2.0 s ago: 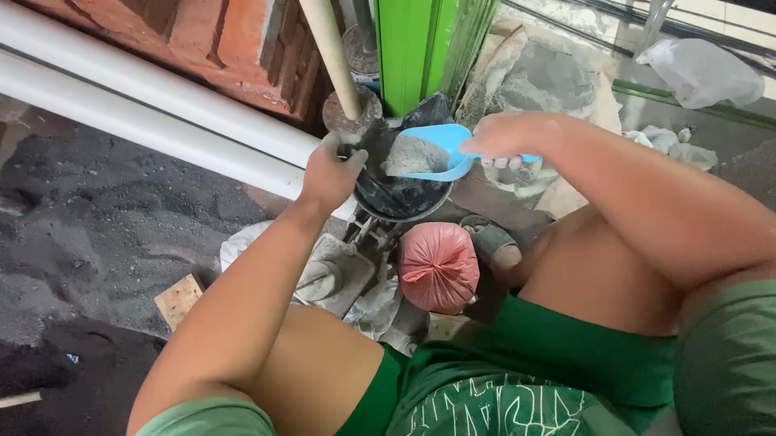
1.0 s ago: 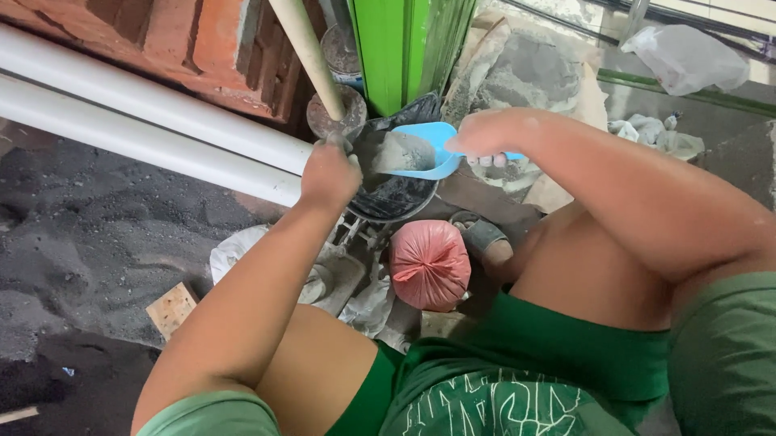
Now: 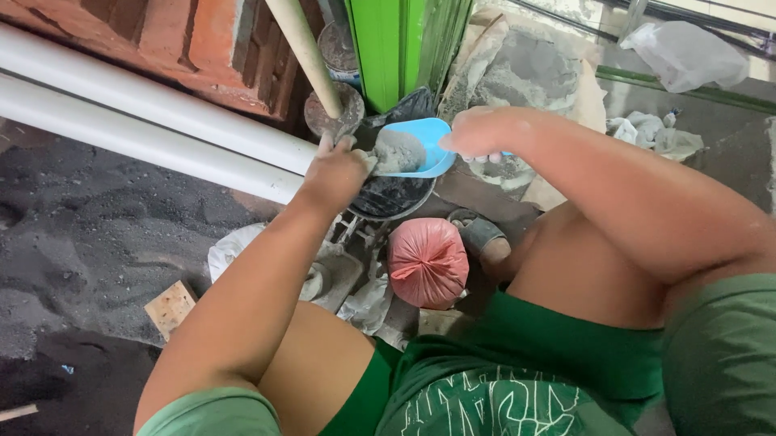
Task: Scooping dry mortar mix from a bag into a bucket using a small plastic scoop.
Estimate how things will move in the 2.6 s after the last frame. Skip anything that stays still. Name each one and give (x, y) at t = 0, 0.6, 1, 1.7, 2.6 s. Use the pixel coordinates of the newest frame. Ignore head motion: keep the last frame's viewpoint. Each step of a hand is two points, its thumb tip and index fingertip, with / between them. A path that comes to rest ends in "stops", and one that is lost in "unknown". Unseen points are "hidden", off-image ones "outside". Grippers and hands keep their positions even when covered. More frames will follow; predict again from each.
blue plastic scoop: (420, 148) (420, 144) (416, 142) (421, 139) (432, 139)
left hand: (351, 177)/(353, 183) (353, 165)/(353, 171) (375, 157)/(369, 162) (365, 160)/(358, 166) (386, 203)/(388, 198)
right hand: (449, 140)/(473, 158) (450, 137)/(470, 158) (446, 133)/(466, 155) (452, 132)/(475, 153) (459, 127)/(486, 147)

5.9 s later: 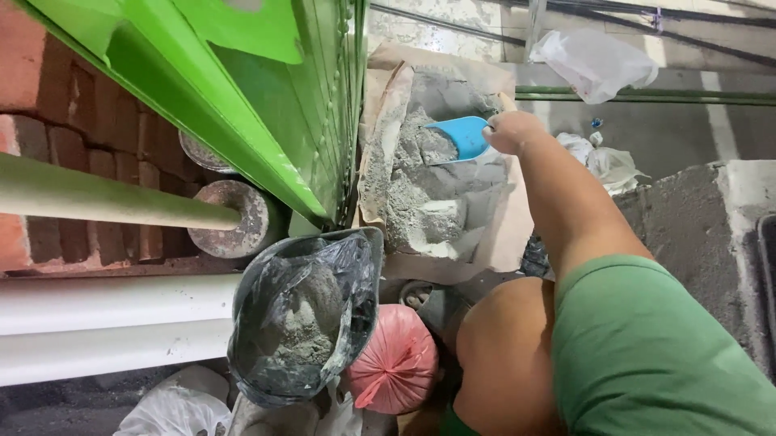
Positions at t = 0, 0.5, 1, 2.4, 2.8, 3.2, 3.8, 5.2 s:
blue plastic scoop: (457, 138) (479, 138) (471, 173) (336, 282) (339, 280) (336, 286) (340, 283) (352, 287)
right hand: (488, 132)/(493, 135) (509, 130)/(516, 130) (515, 160)/(515, 149) (372, 253)/(399, 269) (371, 259)/(392, 249) (370, 259)/(402, 266) (382, 255)/(410, 267) (383, 255)/(417, 266)

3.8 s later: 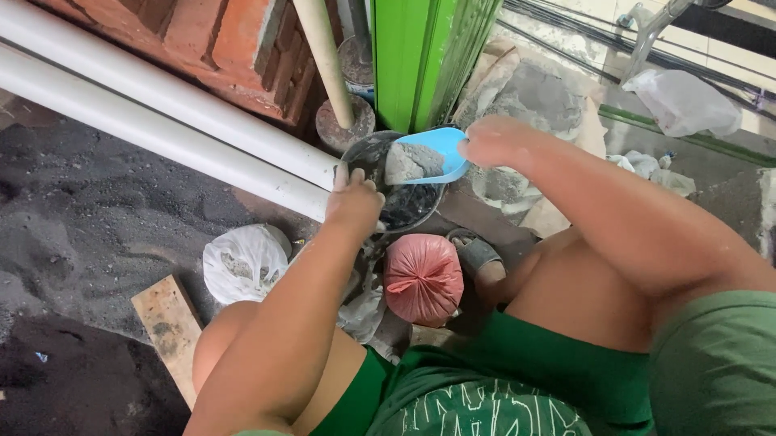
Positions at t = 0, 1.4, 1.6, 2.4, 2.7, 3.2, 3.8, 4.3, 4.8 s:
left hand: (375, 216)/(374, 206) (382, 218)/(384, 205) (391, 219)/(398, 189) (385, 219)/(392, 193) (384, 218)/(385, 184) (388, 227)/(391, 221) (389, 223)/(391, 227) (395, 195)/(402, 182) (387, 193)/(389, 195)
right hand: (473, 144)/(490, 159) (474, 144)/(495, 159) (475, 145)/(496, 160) (474, 142)/(492, 157) (478, 139)/(494, 155) (477, 143)/(498, 156) (454, 146)/(471, 163) (469, 131)/(490, 149) (469, 131)/(485, 151)

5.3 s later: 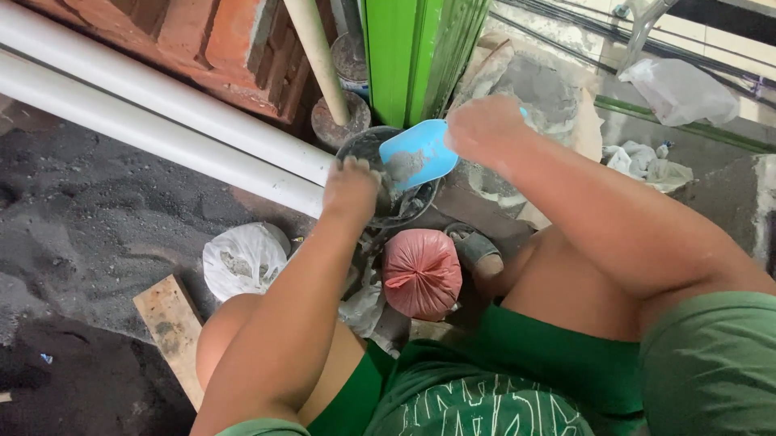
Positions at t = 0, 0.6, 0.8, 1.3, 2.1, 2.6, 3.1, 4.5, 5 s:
blue plastic scoop: (421, 153) (405, 161) (395, 160) (408, 142) (423, 148) (411, 116) (389, 108) (399, 120) hidden
black plastic liner bag: (390, 188) (382, 189) (384, 190) (385, 176) (383, 176) (381, 181) (385, 176) (390, 169) (386, 169)
left hand: (364, 187)/(367, 184) (334, 154)/(332, 150) (347, 155)/(340, 152) (345, 146)/(340, 145) (343, 144)/(340, 147) (323, 157)/(309, 158) (354, 168)/(325, 158) (359, 157)/(349, 146) (344, 155)/(329, 152)
right hand: (465, 121)/(476, 142) (445, 157)/(458, 171) (434, 160)/(439, 170) (450, 129)/(463, 145) (473, 127)/(474, 134) (469, 126)/(480, 112) (434, 130)/(444, 125) (428, 134)/(426, 147) unknown

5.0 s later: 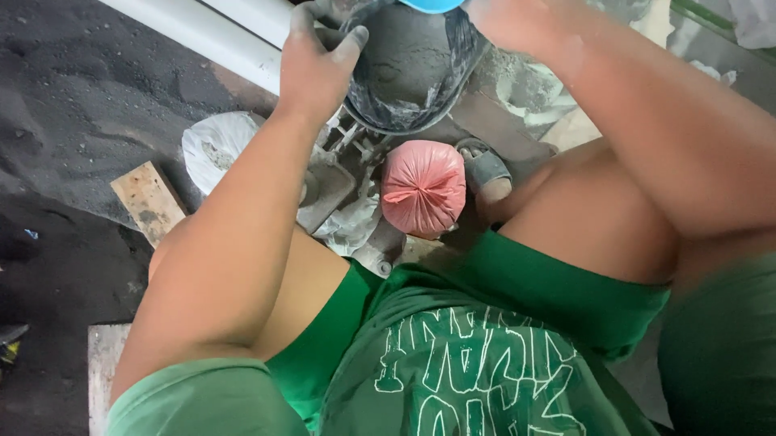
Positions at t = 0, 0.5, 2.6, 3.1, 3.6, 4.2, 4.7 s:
blue plastic scoop: hidden hidden hidden (602, 95) (570, 79) (529, 63) (553, 61)
black plastic liner bag: (409, 61) (403, 42) stops
left hand: (358, 32)/(339, 25) (318, 4)/(322, 19) (312, 195)/(284, 180) (327, 206)/(306, 203) (333, 188)/(313, 180) (340, 186)/(320, 157) (333, 196)/(317, 168)

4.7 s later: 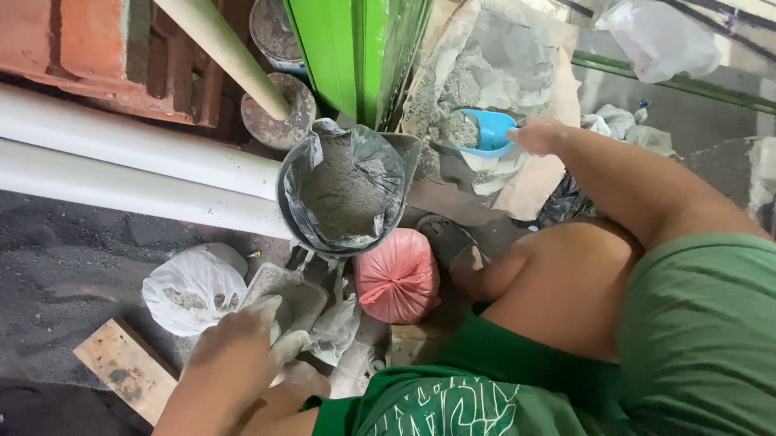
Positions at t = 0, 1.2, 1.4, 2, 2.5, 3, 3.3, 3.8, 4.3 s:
blue plastic scoop: (483, 132) (408, 228) (395, 216) (386, 208) (389, 214) (390, 202) (385, 212) stops
left hand: (300, 337)/(278, 305) (287, 255)/(274, 238) (286, 245)/(272, 230) (330, 237)/(343, 212) (320, 240)/(333, 214) (321, 243)/(331, 222) (327, 244)/(338, 223) (315, 248)/(330, 214) (324, 246)/(336, 227)
right hand: (512, 131)/(523, 146) (465, 233)/(492, 255) (444, 227)/(459, 243) (427, 220)/(448, 238) (426, 219)/(448, 238) (425, 213)/(446, 222) (419, 218)/(442, 231) (420, 220)/(439, 227) (419, 216)/(441, 219)

